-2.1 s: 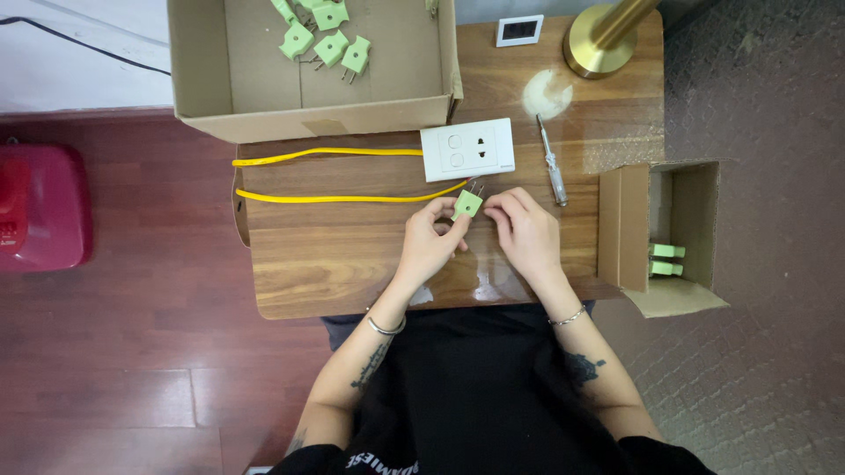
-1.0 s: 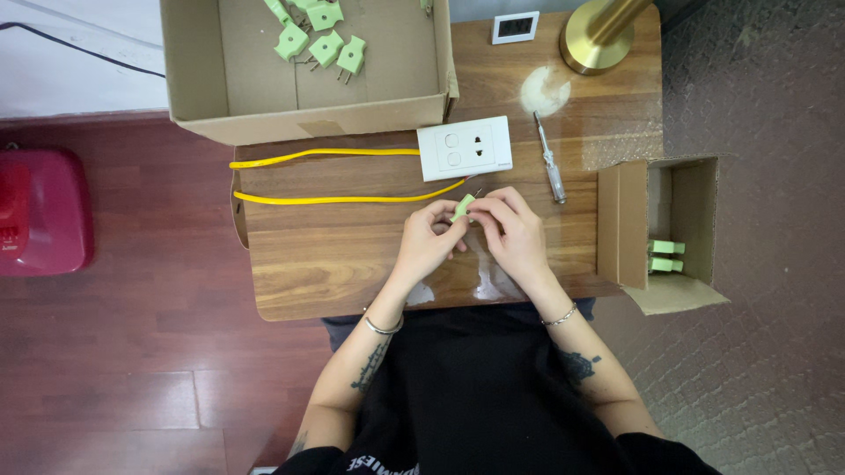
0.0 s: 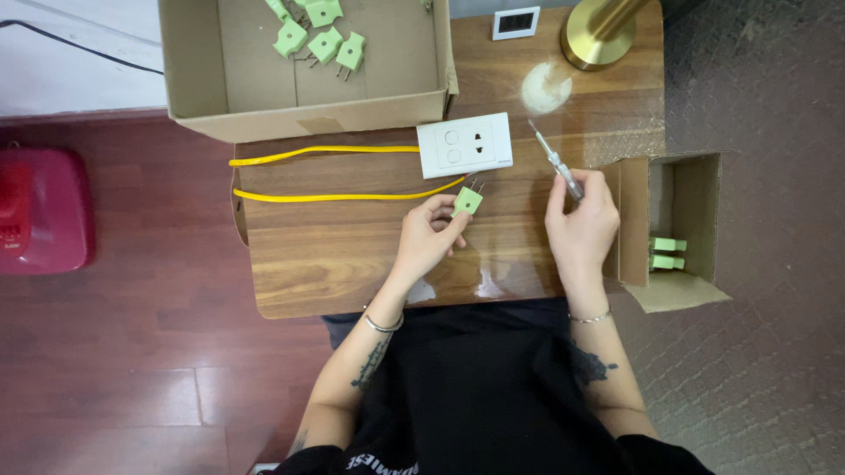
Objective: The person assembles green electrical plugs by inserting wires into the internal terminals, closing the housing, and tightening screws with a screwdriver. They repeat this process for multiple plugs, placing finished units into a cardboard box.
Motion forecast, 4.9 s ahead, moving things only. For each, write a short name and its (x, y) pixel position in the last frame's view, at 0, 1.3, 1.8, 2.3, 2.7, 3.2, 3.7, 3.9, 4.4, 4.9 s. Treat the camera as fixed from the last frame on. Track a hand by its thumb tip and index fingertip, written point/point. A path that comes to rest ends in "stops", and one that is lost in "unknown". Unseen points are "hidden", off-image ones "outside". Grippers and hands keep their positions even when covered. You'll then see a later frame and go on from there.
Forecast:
clear-handled tester screwdriver: (554, 160) (504, 228) (500, 225) stops
right hand: (561, 180)/(572, 180) (519, 246)/(515, 235) (508, 239)/(511, 220) (497, 241)/(510, 210) (507, 235)/(510, 215) (513, 237)/(512, 214) (507, 234)/(511, 219) (511, 238)/(506, 224) (510, 227)/(518, 230) (511, 233)/(513, 230)

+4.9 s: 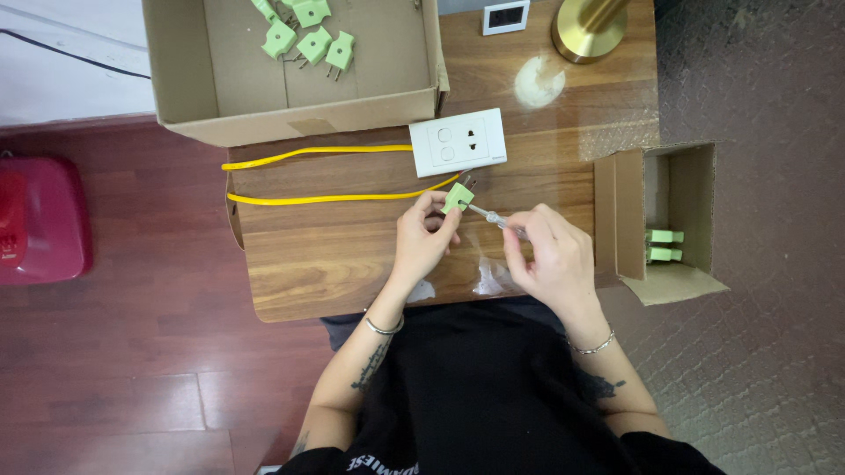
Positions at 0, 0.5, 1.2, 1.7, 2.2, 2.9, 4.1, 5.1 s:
green two-pin plug: (458, 198) (459, 201) (457, 205) (454, 205) (451, 206) (453, 203) (481, 221) hidden
clear-handled tester screwdriver: (495, 219) (495, 223) (487, 228) (489, 224) (484, 223) (529, 192) (535, 155) (535, 159)
left hand: (457, 210)/(457, 202) (457, 213)/(457, 204) (452, 213)/(457, 206) (452, 213)/(455, 205) (446, 212)/(452, 204) (449, 209)/(451, 200) (477, 224)/(473, 222) (676, 225)/(683, 225)
right hand: (507, 230)/(508, 226) (499, 233)/(503, 228) (490, 235)/(505, 239) (496, 232)/(500, 231) (487, 227)/(503, 231) (537, 205)/(547, 208) (542, 175)/(552, 166) (546, 182)/(553, 168)

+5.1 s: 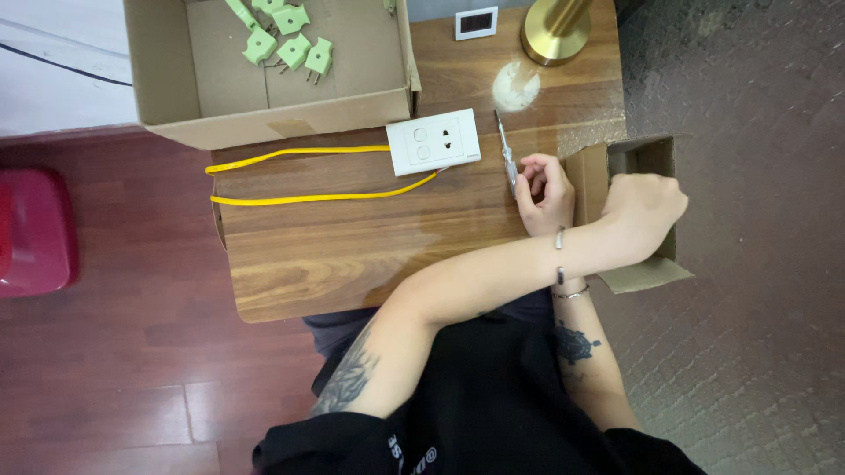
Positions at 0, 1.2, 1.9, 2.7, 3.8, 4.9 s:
green two-pin plug: hidden outside outside outside (447, 210) (440, 206)
left hand: (645, 215)/(651, 215) (356, 7)/(372, 10) outside outside (454, 221)/(441, 203) (447, 217)/(437, 200)

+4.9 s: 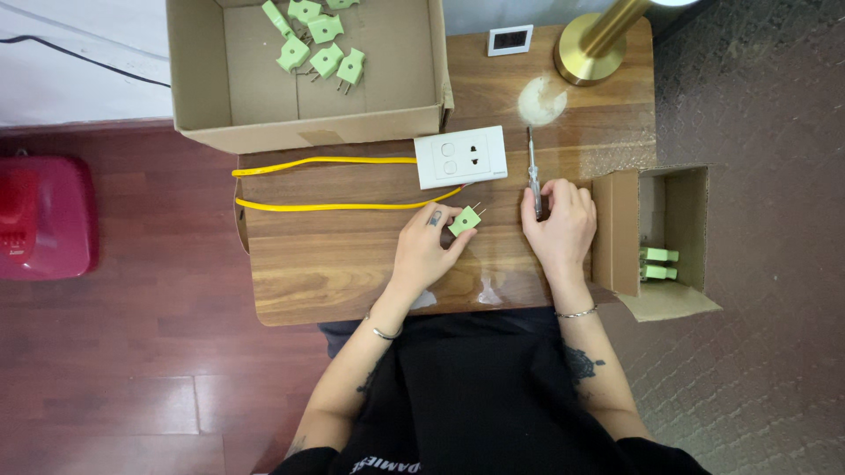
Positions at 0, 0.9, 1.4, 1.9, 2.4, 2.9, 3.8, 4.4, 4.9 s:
clear-handled tester screwdriver: (533, 173) (539, 185) (500, 217) (485, 209) (491, 206) (473, 219) (471, 213) (471, 216) (479, 216)
right hand: (528, 194)/(544, 198) (539, 192)/(550, 194) (487, 219)/(499, 208) (477, 209)/(482, 188) (468, 207)/(477, 203) (461, 220)/(458, 220) (476, 217)/(460, 197) (474, 218)/(452, 210) (460, 223)/(471, 209)

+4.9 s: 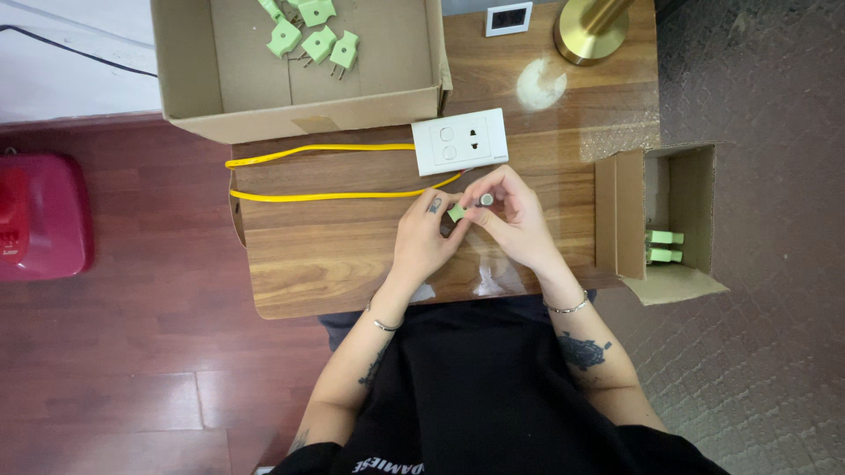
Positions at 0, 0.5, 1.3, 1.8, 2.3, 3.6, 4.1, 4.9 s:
clear-handled tester screwdriver: (483, 201) (479, 208) (484, 204) (476, 195) (480, 205) (489, 203) (563, 177) (533, 148)
right hand: (464, 209)/(474, 194) (458, 222)/(470, 195) (461, 218)/(476, 192) (487, 192)/(458, 183) (453, 215)/(470, 200) (472, 209)/(478, 193) (558, 174)/(570, 169) (532, 170)/(538, 165)

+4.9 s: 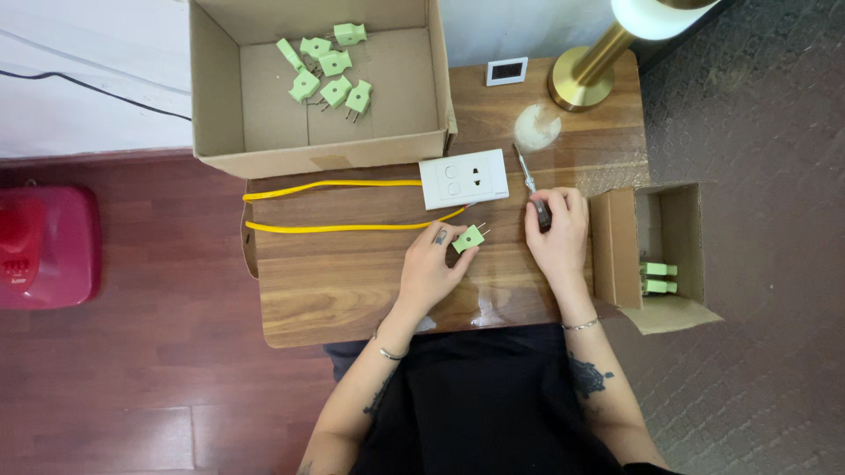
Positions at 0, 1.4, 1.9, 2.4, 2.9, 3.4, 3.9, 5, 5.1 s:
left hand: (474, 250)/(464, 233) (472, 254)/(460, 231) (472, 255)/(468, 232) (465, 264)/(466, 241) stops
right hand: (530, 205)/(536, 201) (500, 229)/(495, 221) (501, 226)/(497, 217) (475, 253)/(477, 236) (471, 258)/(475, 237) (472, 258)/(474, 239) (475, 259)/(476, 240) (488, 231)/(483, 224) (488, 231)/(482, 223)

